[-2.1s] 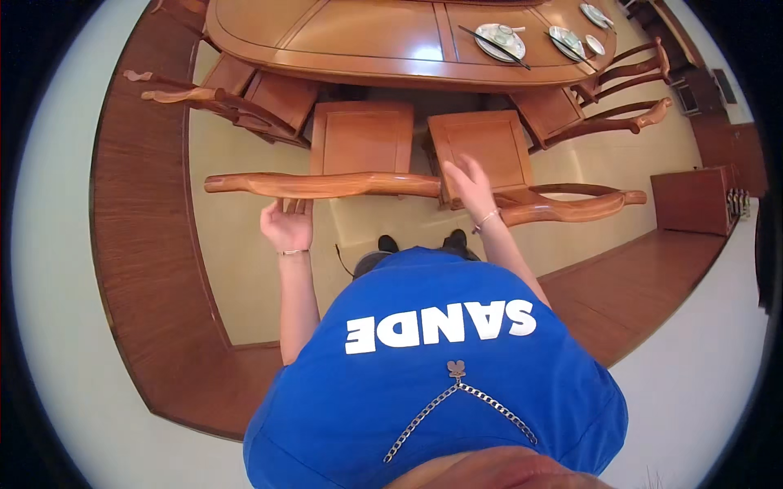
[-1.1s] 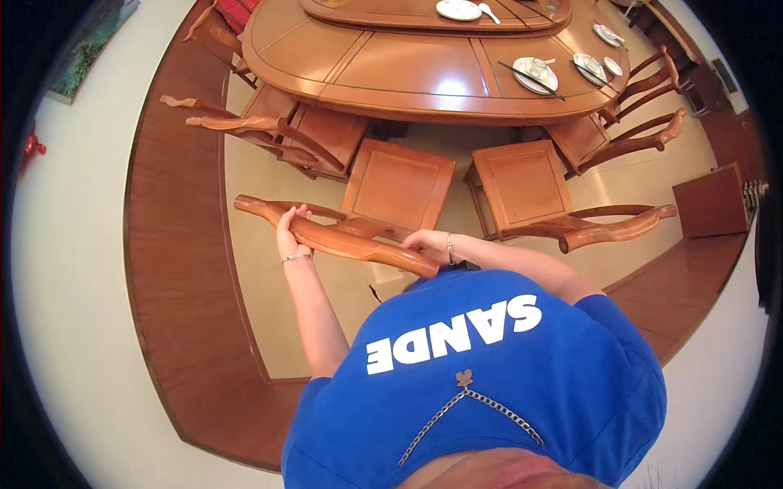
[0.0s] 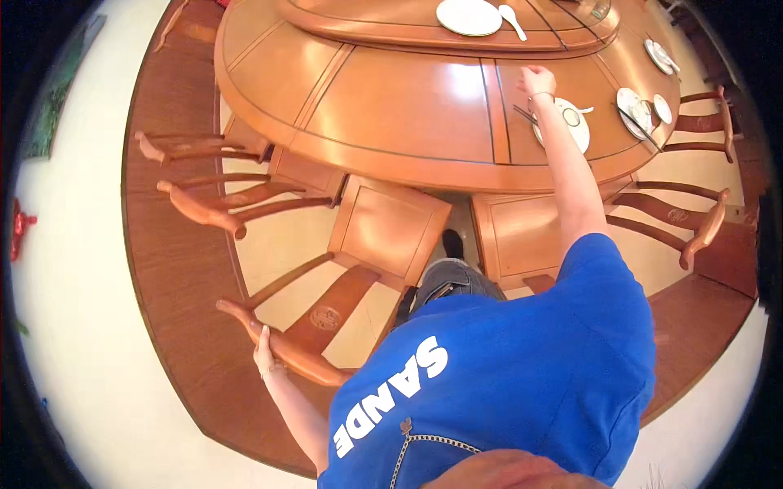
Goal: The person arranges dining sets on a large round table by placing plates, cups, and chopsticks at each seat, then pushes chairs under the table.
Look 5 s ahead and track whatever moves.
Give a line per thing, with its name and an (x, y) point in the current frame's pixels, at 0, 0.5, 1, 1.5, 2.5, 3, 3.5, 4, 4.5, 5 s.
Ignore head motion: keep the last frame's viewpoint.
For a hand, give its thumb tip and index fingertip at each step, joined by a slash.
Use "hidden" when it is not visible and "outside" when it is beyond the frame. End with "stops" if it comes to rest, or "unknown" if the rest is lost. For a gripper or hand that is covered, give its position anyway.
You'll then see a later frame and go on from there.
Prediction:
wooden chair: (355, 275) (379, 244) stops
white patterned plate: (469, 15) (469, 15) (471, 13) (468, 14) (434, 103) (434, 104) (439, 80) stops
pair of black chopsticks: (548, 27) (548, 27) (549, 22) (554, 33) (565, 60) (494, 118) (458, 121) (425, 148) (613, 272) (694, 364)
left hand: (266, 328)/(270, 330) (323, 160)/(302, 144) (457, 22)/(441, 27) (449, 26)/(444, 25) (413, 128)/(401, 122) (418, 127)/(409, 126) (399, 177)/(391, 171) (368, 301)/(357, 281) (373, 311)/(363, 297) (460, 313)/(456, 288)
right hand: (524, 70)/(524, 71) (516, 30)/(525, 30) (557, 31)/(591, 21) (558, 18)/(568, 21) (571, 81)/(566, 79) (492, 136)/(489, 144) (463, 146)/(464, 148) (446, 171)/(449, 169) (723, 244)/(711, 234) (706, 360)/(704, 347)

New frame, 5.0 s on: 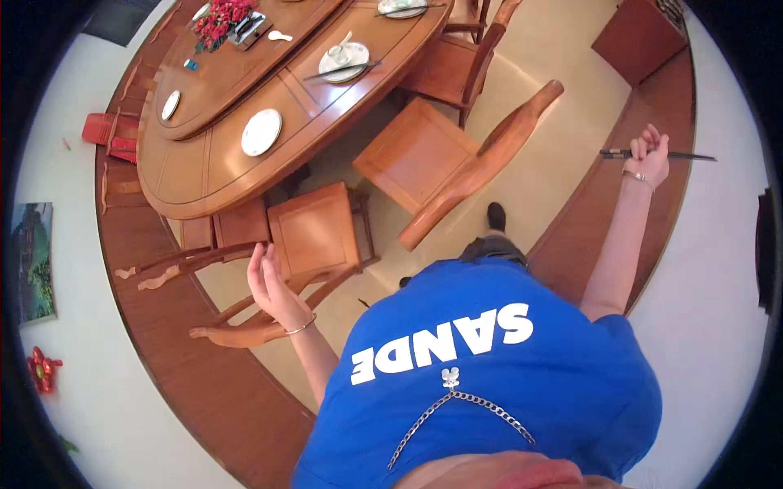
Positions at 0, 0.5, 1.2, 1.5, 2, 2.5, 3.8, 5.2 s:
pair of black chopsticks: (657, 155) (585, 34) (604, 47) (612, 26) (614, 12) outside outside (359, 163)
small clear glass: (401, 0) (401, 0) (401, 0) (401, 0) (401, 0) (384, 2) (532, 458) (320, 457)
small white dish: outside outside outside outside outside outside outside (327, 199)
left hand: (264, 262)/(259, 249) (498, 29)/(520, 34) (509, 22)/(509, 22) (512, 1)/(509, 1) outside (392, 5)/outside (562, 453)/(543, 477) (328, 466)/(307, 469)
right hand: (666, 136)/(648, 125) (572, 25)/(554, 28) (595, 45)/(584, 48) (604, 24)/(597, 29) (605, 10)/(596, 13) outside outside (350, 189)/(356, 181)

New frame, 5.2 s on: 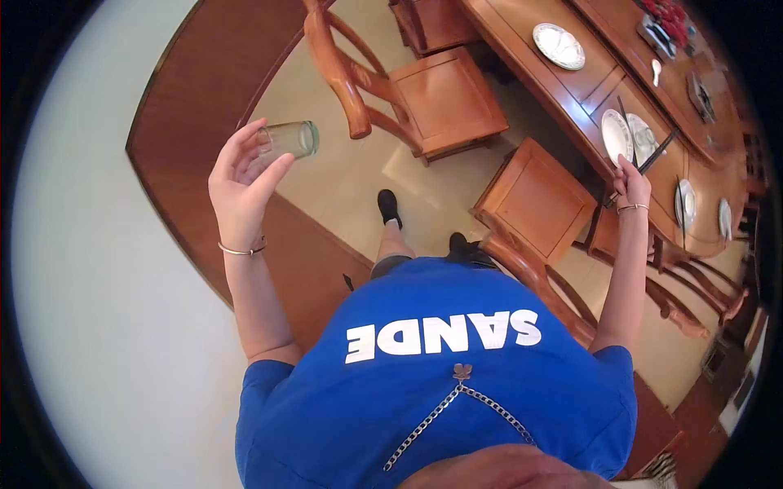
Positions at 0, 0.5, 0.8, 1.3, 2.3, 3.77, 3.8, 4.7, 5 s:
pair of black chopsticks: (642, 167) (614, 168) (614, 129) (604, 124) (572, 47) (600, 75) (600, 74) (614, 106) (613, 106)
white ceramic spoon: hidden hidden hidden (559, 62) (579, 59) (600, 80) (600, 80) (600, 109) (601, 105)
small clear glass: (288, 141) (288, 42) (306, 25) (353, 2) outside (446, 5) (447, 5) (573, 37) (578, 52)
small white dish: (617, 137) (593, 133) (586, 111) (584, 105) (591, 101) (574, 58) (575, 58) (583, 54) (583, 54)
left hand: (290, 157)/(266, 122) (281, 51)/(279, 25) (299, 32)/(294, 6) (350, 8)/outside (422, 1)/outside (451, 9)/outside (453, 10)/outside (582, 44)/(580, 29) (584, 58)/(583, 43)
right hand: (619, 156)/(622, 161) (592, 149)/(591, 155) (586, 122)/(588, 128) (586, 115)/(585, 121) (571, 63)/(575, 69) (580, 73)/(578, 81) (580, 73)/(578, 81) (594, 107)/(595, 112) (593, 105)/(596, 111)

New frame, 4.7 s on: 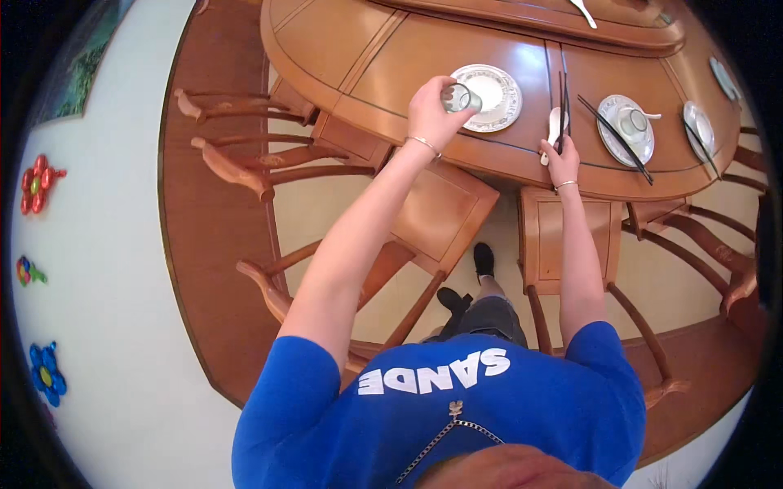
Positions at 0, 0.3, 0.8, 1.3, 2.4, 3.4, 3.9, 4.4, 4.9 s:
pair of black chopsticks: (564, 112) (565, 111) (567, 110) (542, 81) (525, 84) (512, 94) stops
white ceramic spoon: (552, 132) (551, 128) (551, 128) (527, 89) (494, 103) stops
small clear glass: (456, 98) (479, 84) stops
left hand: (472, 109)/(453, 83) (490, 94)/(474, 72) (491, 102)/(467, 66) (310, 271)/(293, 260) (326, 301)/(311, 296) (327, 301)/(316, 296) (327, 301)/(317, 296) (327, 300)/(317, 295) (354, 305)/(328, 288)
right hand: (544, 140)/(550, 140) (542, 143)/(549, 143) (544, 143)/(549, 144) (527, 103)/(535, 102) (522, 102)/(527, 95) (510, 106)/(516, 87) (513, 103)/(521, 82) (513, 102)/(518, 83) (577, 117)/(583, 103)

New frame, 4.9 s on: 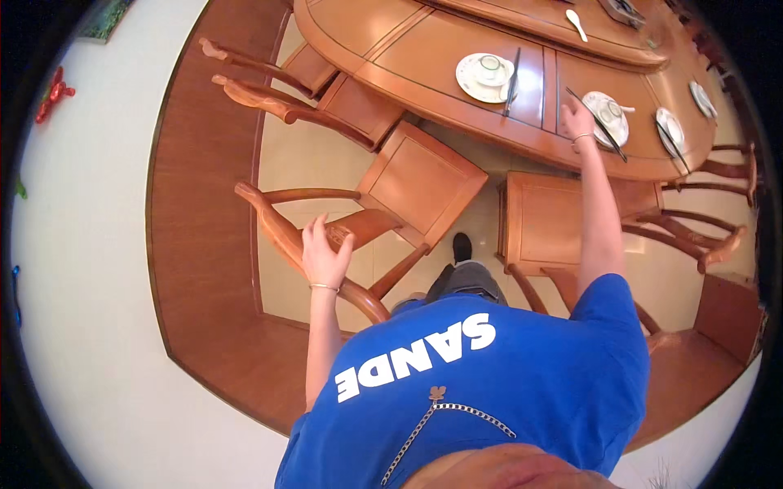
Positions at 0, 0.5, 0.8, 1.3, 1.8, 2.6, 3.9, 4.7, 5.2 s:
small clear glass: (652, 42) (652, 42) (652, 42) (652, 42) (652, 42) (652, 42) (652, 42) (624, 36) (667, 110)
left hand: (349, 237)/(325, 216) (372, 246)/(349, 204) (368, 236)/(351, 204) (593, 283)/(608, 255) (691, 290)/(700, 271) (735, 254)/(735, 241) (716, 225)/(714, 217) (712, 235)/(712, 228) (712, 235)/(711, 229)
right hand: (563, 106)/(568, 98) (715, 260)/(722, 246) (652, 376)/(654, 374) (569, 368)/(567, 370) (615, 373)/(614, 371) (669, 348)/(668, 346) (724, 129)/(721, 116) (623, 28)/(618, 15) (665, 114)/(660, 98)

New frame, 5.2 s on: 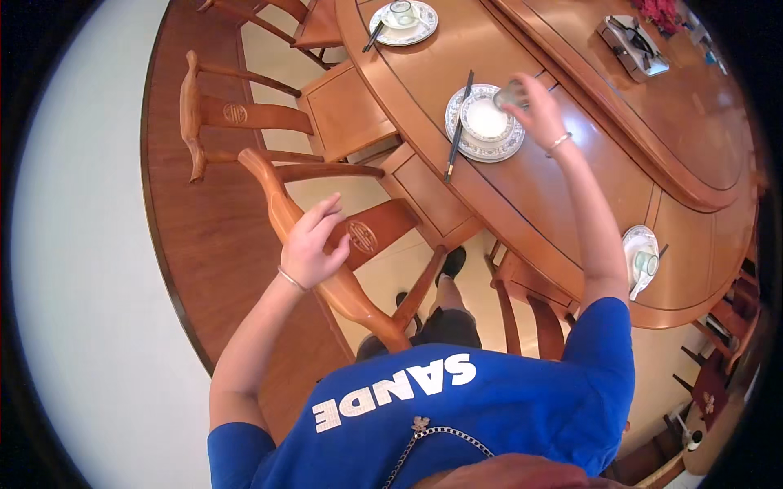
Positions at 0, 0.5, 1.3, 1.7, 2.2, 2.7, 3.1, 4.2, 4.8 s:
small clear glass: (510, 97) (490, 108) stops
white patterned plate: (639, 258) (639, 258) (639, 258) (639, 258) (639, 258) (639, 258) (634, 252) (610, 213) (613, 215)
small white dish: (641, 260) (641, 260) (641, 260) (641, 260) (641, 260) (641, 260) (640, 255) (616, 213) (621, 214)
small clear glass: (647, 263) (647, 263) (647, 263) (647, 263) (647, 263) (647, 263) (646, 256) (623, 212) (627, 212)
white ceramic spoon: (639, 285) (639, 285) (639, 285) (639, 285) (639, 285) (639, 285) (638, 276) (617, 235) (620, 233)
pair of black chopsticks: (652, 267) (652, 267) (652, 267) (652, 267) (652, 267) (652, 267) (639, 270) (619, 233) (623, 236)
left hand: (344, 236)/(342, 217) (348, 234)/(343, 215) (353, 234)/(347, 217) (352, 235)/(347, 222) (343, 228)/(341, 216) (336, 221)/(335, 210) (333, 221)/(332, 208) (331, 216)/(330, 202) (336, 207)/(333, 198)
right hand: (505, 103)/(514, 77) (489, 119)/(490, 89) (452, 158)/(456, 163) (454, 151)/(458, 155) (507, 187)/(526, 185) (650, 300)/(652, 300) (640, 277)/(642, 275) (617, 233)/(624, 224) (666, 307)/(672, 306)

